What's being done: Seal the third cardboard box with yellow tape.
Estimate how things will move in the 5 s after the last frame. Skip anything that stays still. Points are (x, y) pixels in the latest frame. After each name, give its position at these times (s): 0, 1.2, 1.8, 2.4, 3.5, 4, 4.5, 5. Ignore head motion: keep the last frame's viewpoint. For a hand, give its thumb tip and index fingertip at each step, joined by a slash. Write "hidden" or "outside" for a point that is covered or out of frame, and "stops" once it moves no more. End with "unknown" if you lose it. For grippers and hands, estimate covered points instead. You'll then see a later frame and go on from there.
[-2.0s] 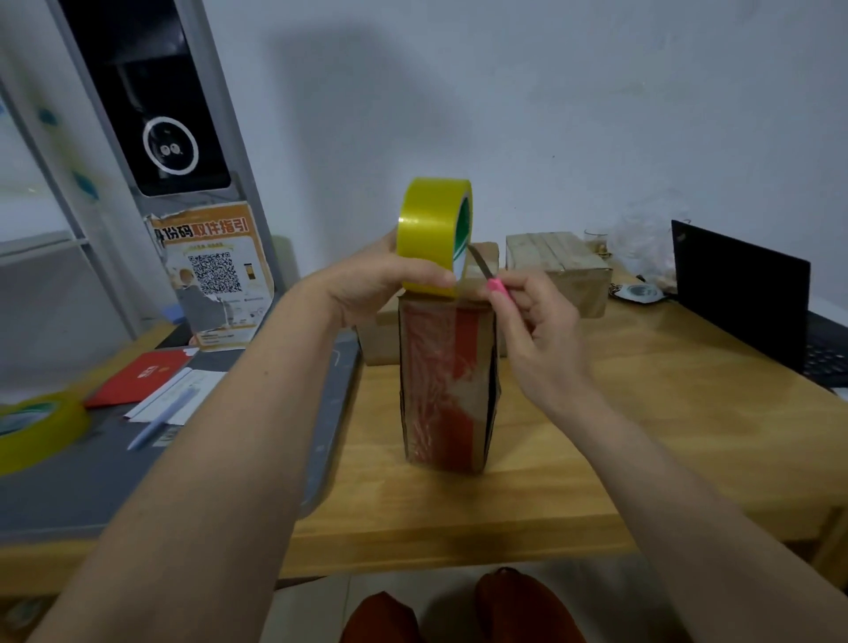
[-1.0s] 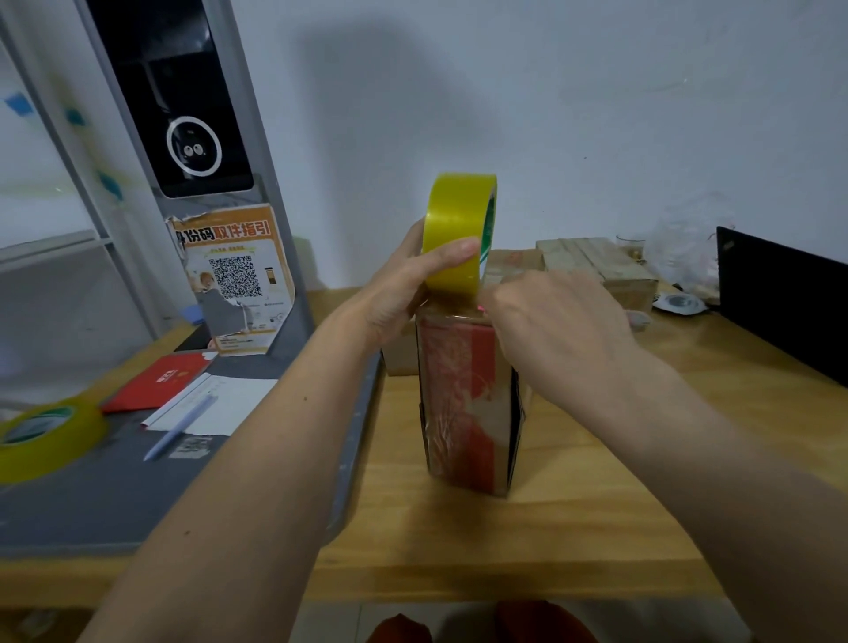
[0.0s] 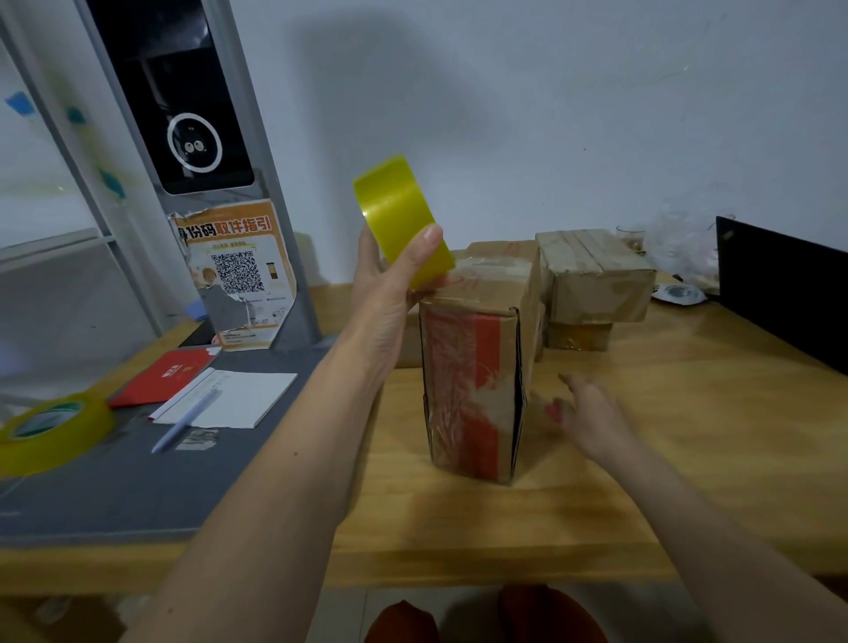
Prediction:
yellow tape roll: (403, 223) (353, 234) (307, 223) (360, 341) (446, 330) (406, 327) (449, 335) (464, 344)
pink utility knife: (555, 412) hidden (600, 461) hidden hidden hidden hidden hidden
cardboard box with red print: (480, 371) (474, 373) (463, 424) (469, 420) (509, 435) stops
left hand: (453, 234)/(413, 209) (387, 221)/(373, 224) (363, 220)/(272, 218) (384, 327)/(360, 326) (431, 400)/(435, 393) (395, 387)/(394, 383) (357, 401)/(353, 401) (355, 389)/(370, 410)
right hand: (558, 395)/(563, 374) (409, 354)/(467, 299) (477, 514)/(414, 436) (521, 406)/(538, 371) (451, 308)/(449, 302) (412, 304)/(415, 299) (468, 315)/(457, 297) (488, 333)/(474, 306)

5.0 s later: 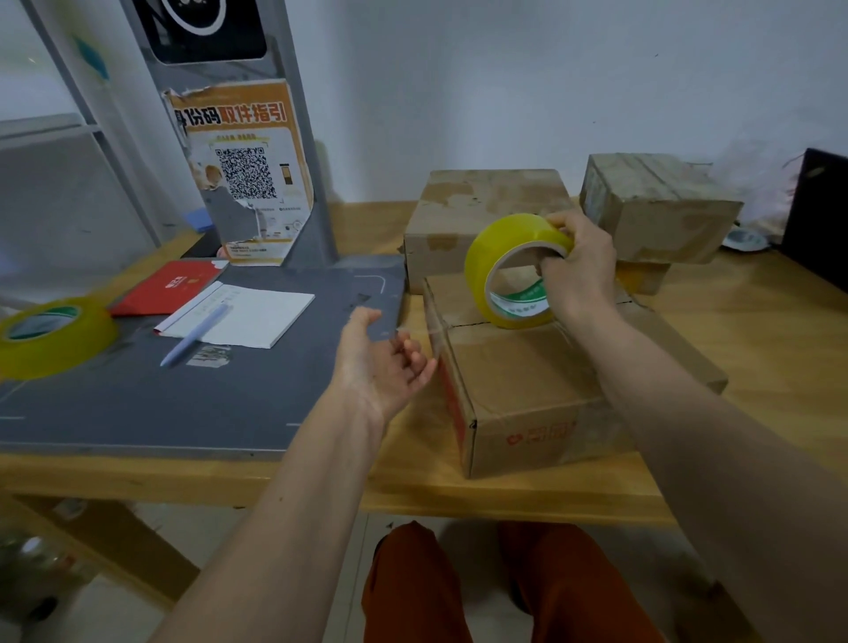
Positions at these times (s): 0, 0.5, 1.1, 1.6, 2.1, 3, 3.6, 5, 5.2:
yellow tape roll: (518, 270) (514, 273) (515, 274) (510, 275) (508, 276) (580, 270) (560, 274) (594, 274) (628, 273)
left hand: (391, 312)/(408, 338) (435, 339)/(442, 352) (432, 381)/(430, 359) (504, 338)/(425, 290) (531, 343)/(452, 282) (543, 352)/(476, 294) (610, 372)/(512, 299) (635, 364)/(546, 297) (630, 363)/(543, 293)
right hand: (550, 260)/(535, 226) (545, 261)/(532, 226) (544, 258)/(534, 227) (509, 281)/(517, 263) (520, 280)/(521, 268) (599, 273)/(606, 272) (572, 277)/(585, 290) (612, 283)/(613, 294) (655, 282)/(651, 276)

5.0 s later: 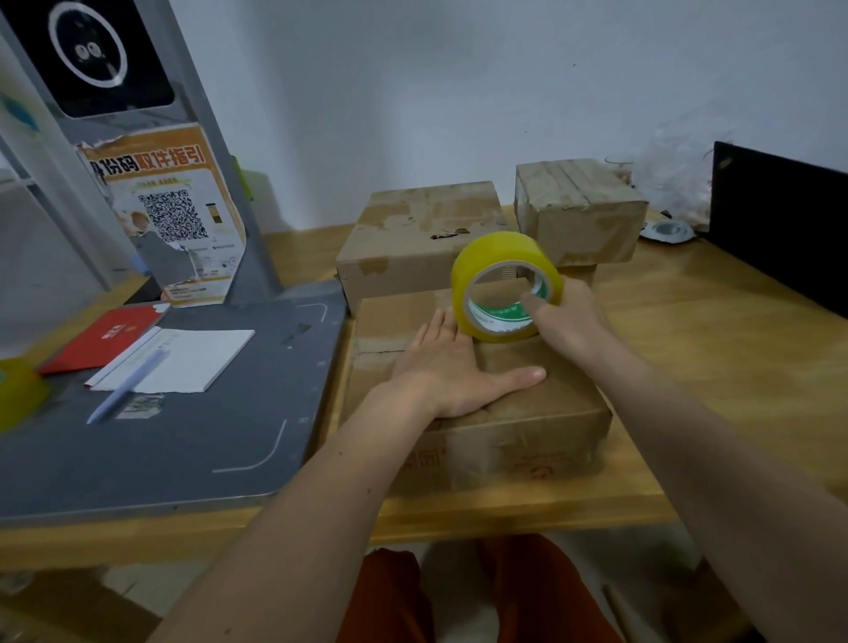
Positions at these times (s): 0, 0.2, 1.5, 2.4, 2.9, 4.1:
yellow tape roll: (505, 286) (537, 282) (604, 316) (562, 323) (548, 283) (482, 170)
cardboard box with red print: (474, 387) (474, 385) (461, 381) (425, 378) (412, 372) (413, 366)
left hand: (542, 373)/(468, 312) (538, 372)/(462, 309) (589, 356)/(545, 294) (418, 328)/(374, 313) (395, 316)/(362, 308) (493, 247)/(457, 218)
right hand: (522, 294)/(524, 304) (563, 288)/(558, 283) (586, 344)/(583, 339) (540, 357)/(535, 360) (523, 313)/(524, 310) (472, 210)/(471, 211)

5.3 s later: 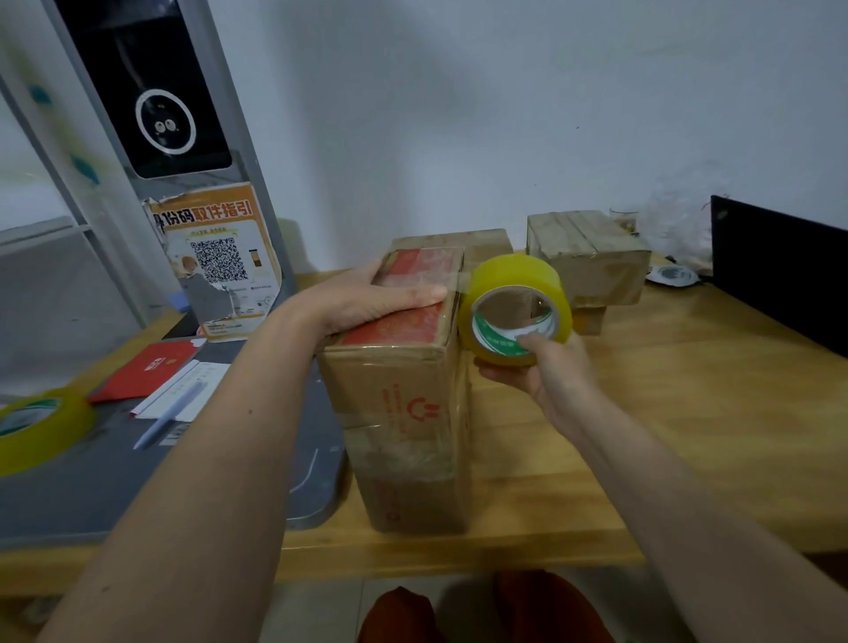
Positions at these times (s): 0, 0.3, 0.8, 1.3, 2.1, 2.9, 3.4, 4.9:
yellow tape roll: (514, 310) (507, 302) (458, 287) (403, 359) (480, 347) (538, 334) (567, 328) (586, 380)
cardboard box with red print: (404, 388) (400, 389) (479, 417) (500, 439) (490, 446) (512, 438) (516, 435) (458, 430)
left hand: (456, 286)/(416, 262) (424, 287)/(406, 263) (401, 347)/(395, 341) (421, 416)/(405, 376) (504, 411)/(448, 353) (530, 405)/(460, 328) (540, 399)/(469, 328) (530, 387)/(483, 342)
right hand: (514, 339)/(518, 313) (503, 336)/(507, 305) (473, 306)/(477, 281) (425, 348)/(432, 351) (487, 359)/(489, 341) (539, 344)/(546, 338) (591, 321)/(592, 315) (611, 374)/(605, 364)

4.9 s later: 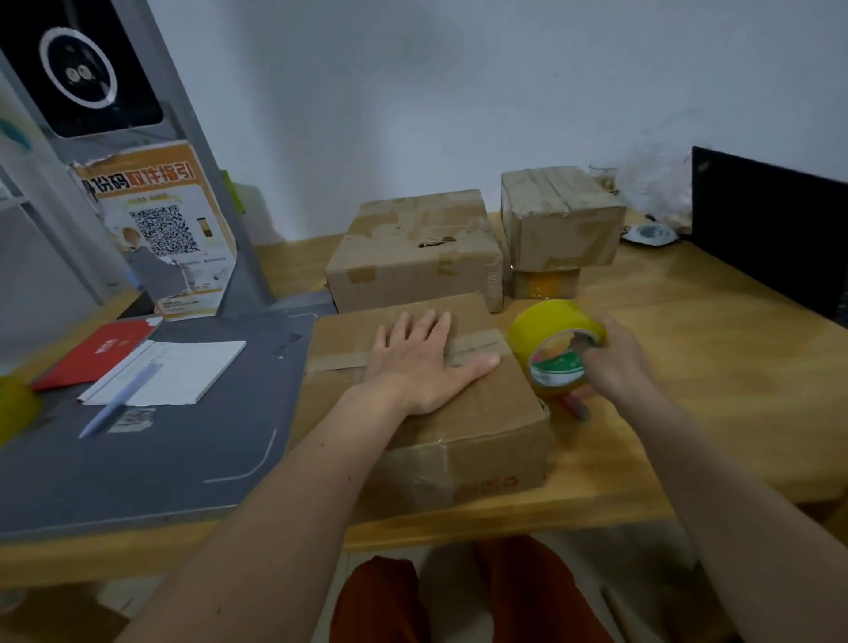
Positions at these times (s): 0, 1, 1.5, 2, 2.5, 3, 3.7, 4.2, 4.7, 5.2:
yellow tape roll: (556, 346) (576, 331) (572, 287) (545, 249) (562, 250) (562, 248) (540, 240) (531, 239) (485, 231) (308, 282)
pink utility knife: (572, 403) (572, 403) (572, 403) (558, 373) (613, 343) (583, 338) (553, 344) (578, 356) (601, 367) (601, 367)
cardboard box with red print: (417, 404) (448, 421) (442, 425) (442, 425) (442, 425) (442, 425) (442, 425) (442, 425) (441, 439) (450, 433)
left hand: (494, 356)/(448, 310) (563, 357)/(503, 334) (583, 307)/(550, 308) (565, 274)/(553, 270) (564, 265)/(557, 272) (568, 263)/(556, 273) (562, 257)/(539, 261) (547, 247)/(532, 258) (504, 238)/(492, 250) (333, 288)/(328, 287)
right hand: (581, 339)/(576, 329) (596, 331)/(586, 319) (576, 325)/(595, 344) (567, 377)/(565, 367) (611, 342)/(599, 323) (582, 343)/(577, 337) (569, 331)/(559, 332) (572, 323)/(557, 312) (466, 352)/(489, 343) (489, 344)/(496, 370)

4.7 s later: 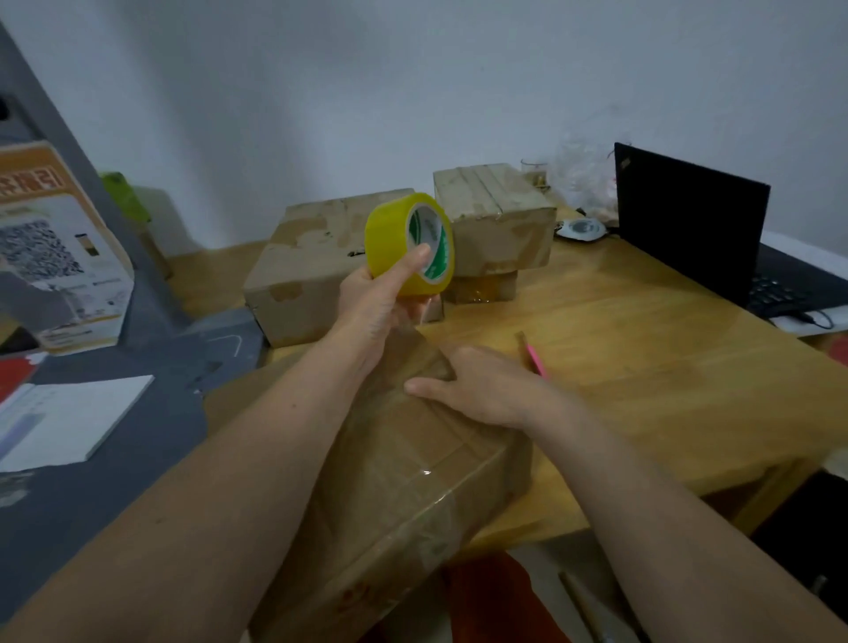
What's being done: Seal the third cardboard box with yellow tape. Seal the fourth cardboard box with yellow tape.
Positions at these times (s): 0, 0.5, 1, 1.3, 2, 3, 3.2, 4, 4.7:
yellow tape roll: (409, 244) (201, 317) (103, 363) (140, 397) (135, 418) (128, 409) stops
cardboard box with red print: (378, 477) (385, 472) (369, 472) (361, 479) (356, 486) (364, 311) (442, 190) (495, 147) (490, 149)
left hand: (431, 250)/(420, 262) (229, 325)/(226, 321) (144, 349)/(141, 366) (183, 406)/(164, 419) (170, 468)/(133, 443) (239, 270)/(279, 279) (315, 191)/(346, 194) (447, 174)/(422, 167) (286, 272)/(253, 292)
right hand: (398, 379)/(425, 362) (422, 369)/(434, 392) (400, 376)/(417, 354) (317, 412)/(330, 378) (331, 419)/(343, 372) (485, 306)/(477, 294) (578, 176)/(558, 179) (544, 170)/(573, 153) (414, 263)/(426, 263)

